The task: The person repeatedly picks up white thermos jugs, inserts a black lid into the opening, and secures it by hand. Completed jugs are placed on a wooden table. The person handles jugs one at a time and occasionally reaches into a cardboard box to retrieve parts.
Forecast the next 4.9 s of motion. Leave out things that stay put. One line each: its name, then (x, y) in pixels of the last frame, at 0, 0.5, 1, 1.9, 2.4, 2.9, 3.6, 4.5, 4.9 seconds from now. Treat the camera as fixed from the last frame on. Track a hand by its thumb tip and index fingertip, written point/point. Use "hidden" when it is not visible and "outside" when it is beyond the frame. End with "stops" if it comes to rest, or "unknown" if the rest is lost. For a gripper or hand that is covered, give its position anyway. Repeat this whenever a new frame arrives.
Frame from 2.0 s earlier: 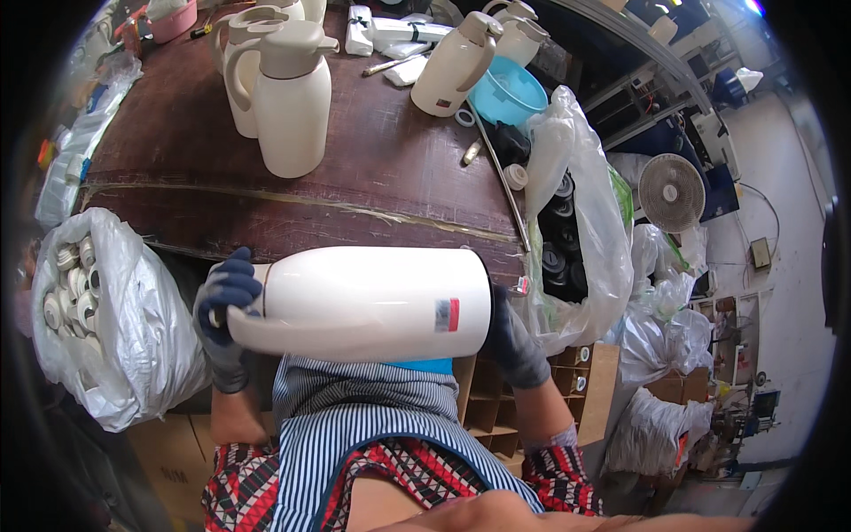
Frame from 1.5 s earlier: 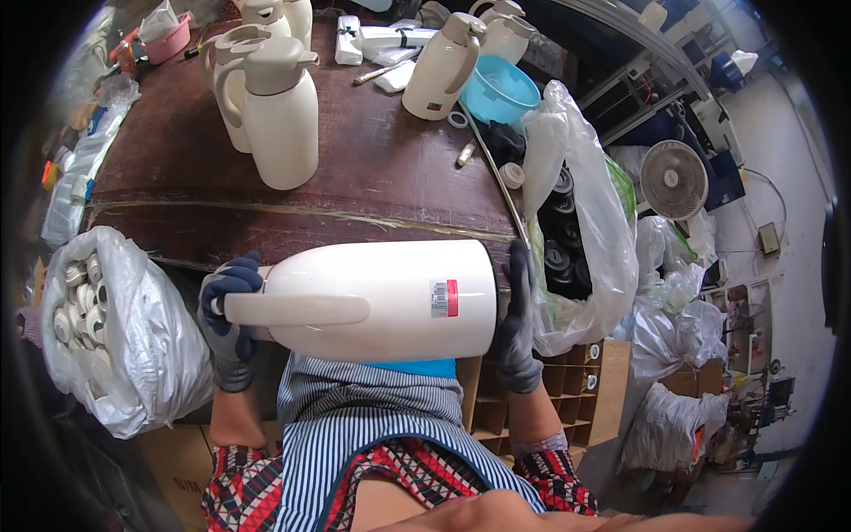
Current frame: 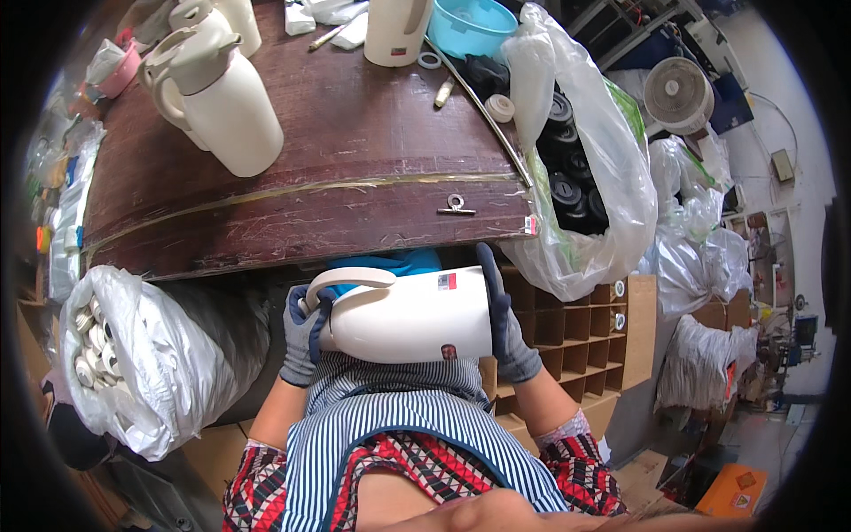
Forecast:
white thermos jug with black base: (403, 317) (369, 284) (354, 303) (347, 298) (102, 218) (101, 190) stops
white thermos jug shell: (229, 106) (229, 106) (229, 106) (229, 106) (229, 106) (229, 106) (277, 162) (282, 209) (272, 222)
small metal key tool: (456, 206) (450, 212) hidden hidden hidden (447, 164) stops
left hand: (326, 299)/(319, 291) (285, 294)/(289, 289) (274, 288)/(278, 279) (258, 294)/(249, 284) (90, 192)/(86, 166) (162, 95)/(157, 69) (259, 144)/(324, 89) (227, 215)/(225, 197) (280, 232)/(278, 218)
right hand: (504, 291)/(481, 251) (450, 238)/(456, 196) (437, 284)/(419, 285) (443, 280)/(432, 266) (448, 195)/(444, 184) (446, 191)/(451, 159) (418, 241)/(428, 199) (569, 321)/(575, 314) (607, 335)/(622, 334)

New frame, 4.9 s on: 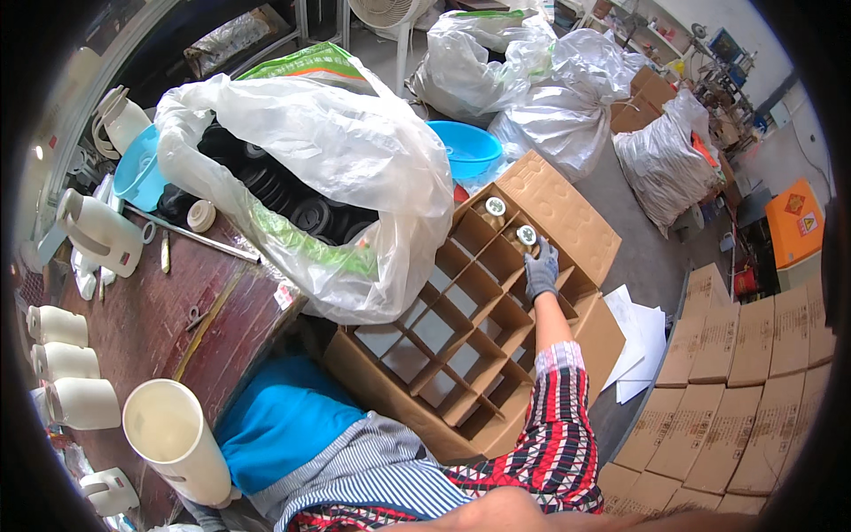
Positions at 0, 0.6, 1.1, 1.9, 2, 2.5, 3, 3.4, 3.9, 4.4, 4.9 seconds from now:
white thermos jug shell: (179, 443) (227, 470) (252, 457) outside outside outside (269, 443) (273, 453) (268, 456) (272, 453) (279, 454)
silvered glass liner: (527, 235) (518, 229) (521, 213) (189, 468) (204, 459) (220, 496) (324, 406) (304, 413) hidden hidden hidden
left hand: (188, 446)/(180, 437) (210, 471)/(203, 464) (185, 457)/(174, 444) (293, 428)/(156, 366) (295, 430)/(175, 363) (194, 487)/(169, 371) (213, 457)/(198, 445) (215, 458)/(204, 446) (220, 453)/(207, 438) (222, 451)/(213, 435) (230, 452)/(217, 438)
right hand: (524, 254)/(540, 237) (518, 239)/(525, 228) (545, 219)/(559, 201) (343, 343)/(312, 269) (370, 361)/(313, 327) (340, 404)/(339, 371) (397, 361)/(385, 323) (353, 386)/(338, 353) (338, 416)/(317, 376) (358, 416)/(335, 376) (348, 433)/(321, 393)

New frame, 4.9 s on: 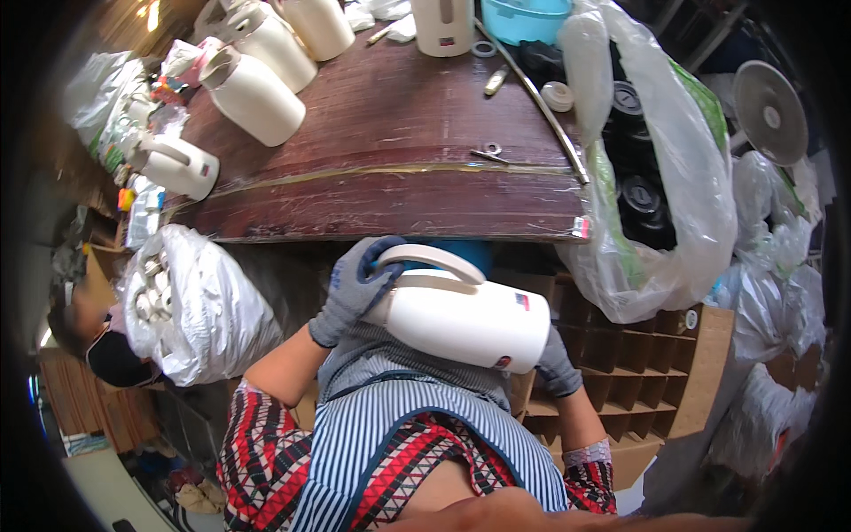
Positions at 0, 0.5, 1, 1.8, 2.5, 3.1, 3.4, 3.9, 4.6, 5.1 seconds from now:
white thermos jug shell: (459, 319) (355, 266) (303, 293) (325, 359) (307, 374) (309, 368) (308, 366) (276, 342) (378, 273) (364, 263)
silvered glass liner: hidden hidden (287, 317) (351, 371) (347, 387) (343, 382) (342, 380) (315, 347) (418, 260) hidden
round black base lid: hidden hidden hidden (410, 240) (375, 236) (379, 238) (383, 239) (418, 199) (440, 160) (311, 248)
left hand: (397, 266)/(396, 244) (355, 235)/(382, 228) (355, 237)/(378, 228) (330, 249)/(347, 232) (327, 240)/(342, 228) (328, 239)/(343, 230) (320, 239)/(336, 233) (279, 264)/(290, 256) (324, 262)/(330, 261) (327, 251)/(327, 243)
right hand: (506, 354)/(512, 305) (382, 295)/(376, 232) (623, 127)/(630, 104) (428, 204)/(417, 179) (386, 266)/(361, 238) (392, 256)/(368, 223) (389, 263)/(366, 230) (424, 218)/(427, 178) (425, 191)/(441, 143) (328, 326)/(310, 182)

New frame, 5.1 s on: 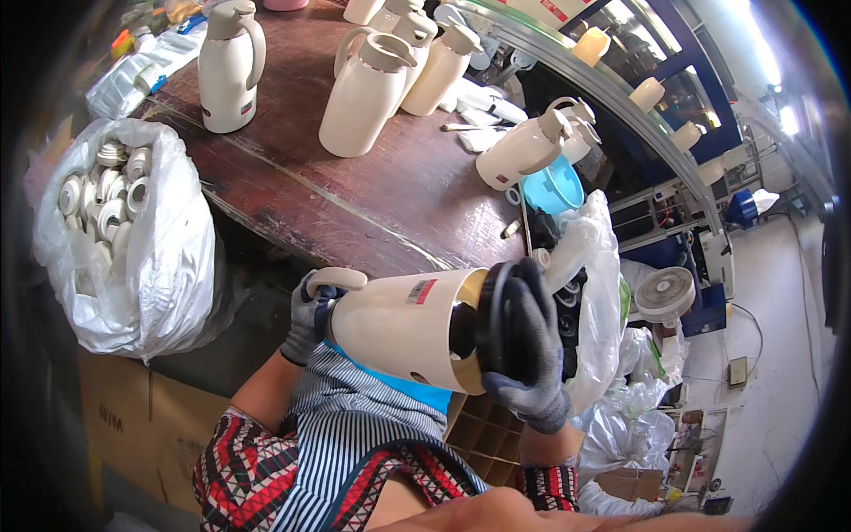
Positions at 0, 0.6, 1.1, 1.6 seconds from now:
white thermos jug shell: (406, 327) (420, 333) (413, 327) (419, 307)
round black base lid: (495, 327) (505, 336) (510, 339) (513, 321)
left hand: (331, 286)/(334, 278) (351, 284)/(350, 280) (319, 272)/(319, 274) (329, 276)/(318, 275)
right hand: (481, 384)/(517, 286) (481, 414)/(494, 320) (511, 374)/(519, 286) (482, 329)/(506, 285)

